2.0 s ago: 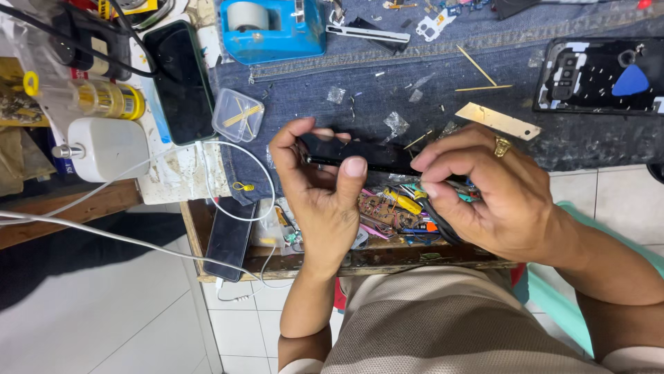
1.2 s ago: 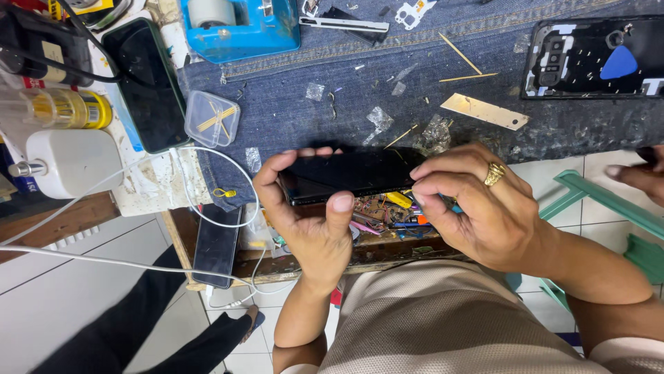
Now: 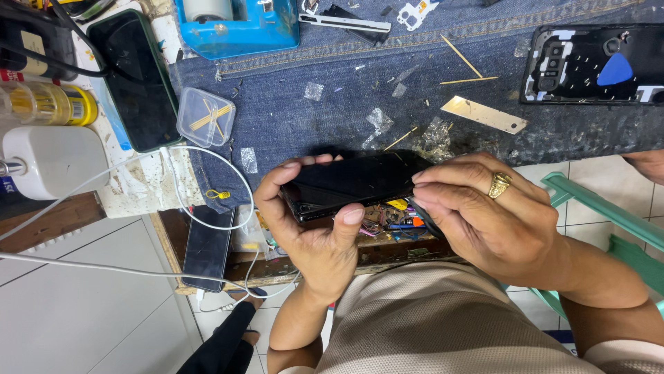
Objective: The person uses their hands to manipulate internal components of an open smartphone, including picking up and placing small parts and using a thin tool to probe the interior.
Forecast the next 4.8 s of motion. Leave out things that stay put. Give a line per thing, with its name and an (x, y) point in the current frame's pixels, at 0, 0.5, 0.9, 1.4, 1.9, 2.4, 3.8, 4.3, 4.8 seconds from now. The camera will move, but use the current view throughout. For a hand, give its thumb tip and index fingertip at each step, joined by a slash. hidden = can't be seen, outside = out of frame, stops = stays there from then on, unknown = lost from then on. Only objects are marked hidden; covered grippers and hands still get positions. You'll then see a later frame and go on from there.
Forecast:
black smartphone: (355, 184) (353, 182) (345, 166) (349, 168) (350, 169) (348, 167) (345, 159) (313, 178) (281, 173)
left hand: (361, 210)/(297, 172) (351, 201)/(294, 167) (343, 179)/(285, 139) (354, 181)/(288, 143) (352, 183)/(290, 143) (346, 181)/(285, 139) (353, 169)/(256, 143) (311, 196)/(218, 162) (278, 191)/(180, 173)
right hand: (413, 197)/(425, 184) (417, 199)/(420, 186) (423, 192)/(414, 177) (424, 192)/(420, 176) (421, 194)/(415, 179) (415, 192)/(411, 180) (447, 211)/(433, 191) (491, 177)/(485, 161) (431, 218)/(411, 206)

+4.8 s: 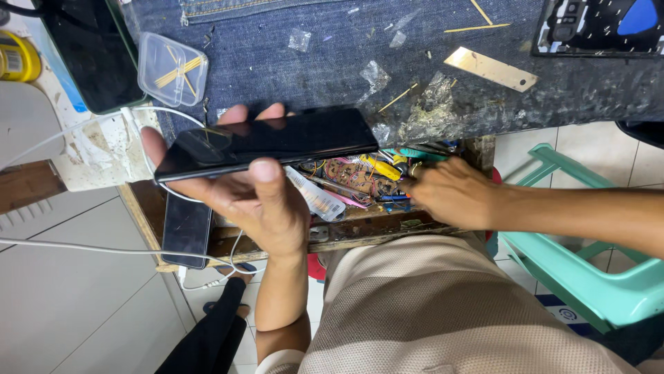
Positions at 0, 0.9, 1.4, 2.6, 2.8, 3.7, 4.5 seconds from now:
black smartphone: (268, 142) (179, 199) (193, 189) (222, 179) (223, 176) (180, 200) (169, 216)
left hand: (265, 161)/(153, 143) (160, 223)/(58, 226) (173, 212)/(78, 211) (210, 196)/(110, 188) (214, 194)/(112, 184) (155, 226)/(67, 218) (143, 247)/(62, 239)
right hand: (429, 194)/(408, 182) (385, 219)/(362, 206) (404, 202)/(402, 187) (470, 186)/(466, 162) (493, 175)/(494, 160) (461, 188)/(459, 169) (389, 206)/(380, 164)

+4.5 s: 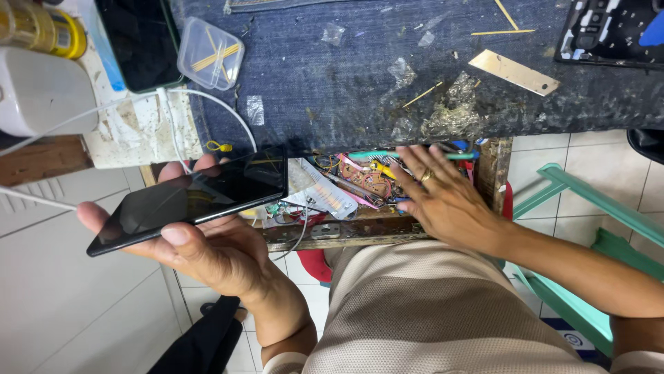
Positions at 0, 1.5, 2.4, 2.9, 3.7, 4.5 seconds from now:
black smartphone: (192, 199) (168, 202) (400, 139) (351, 144) (380, 142) (381, 148)
pink tweezers: (356, 198) hidden (609, 211) (553, 196) (518, 210) (461, 181)
left hand: (170, 226)/(86, 216) (143, 229)/(58, 225) (408, 156)/(297, 102) (354, 158)/(249, 119) (389, 155)/(278, 115) (401, 165)/(288, 123)
right hand: (400, 208)/(393, 166) (370, 208)/(358, 197) (526, 220)/(543, 204) (524, 210)/(527, 197) (513, 218)/(496, 204) (461, 178)/(455, 160)

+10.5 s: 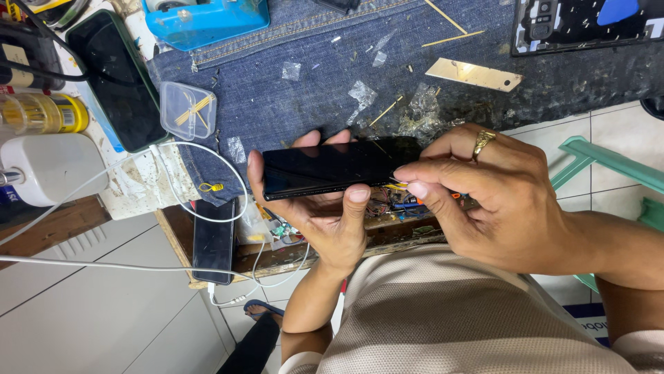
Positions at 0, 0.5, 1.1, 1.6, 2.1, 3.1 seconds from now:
black smartphone: (340, 167) (341, 167) (342, 166) (328, 154) (331, 165) (332, 166)
left hand: (363, 186)/(254, 161) (361, 188)/(252, 161) (362, 184)/(253, 159) (339, 165)/(244, 121) (349, 172)/(256, 102) (352, 168)/(257, 97)
right hand: (413, 183)/(402, 169) (416, 185)/(403, 172) (415, 183)/(400, 169) (419, 171)/(402, 158) (412, 185)/(373, 186) (395, 193)/(370, 184)

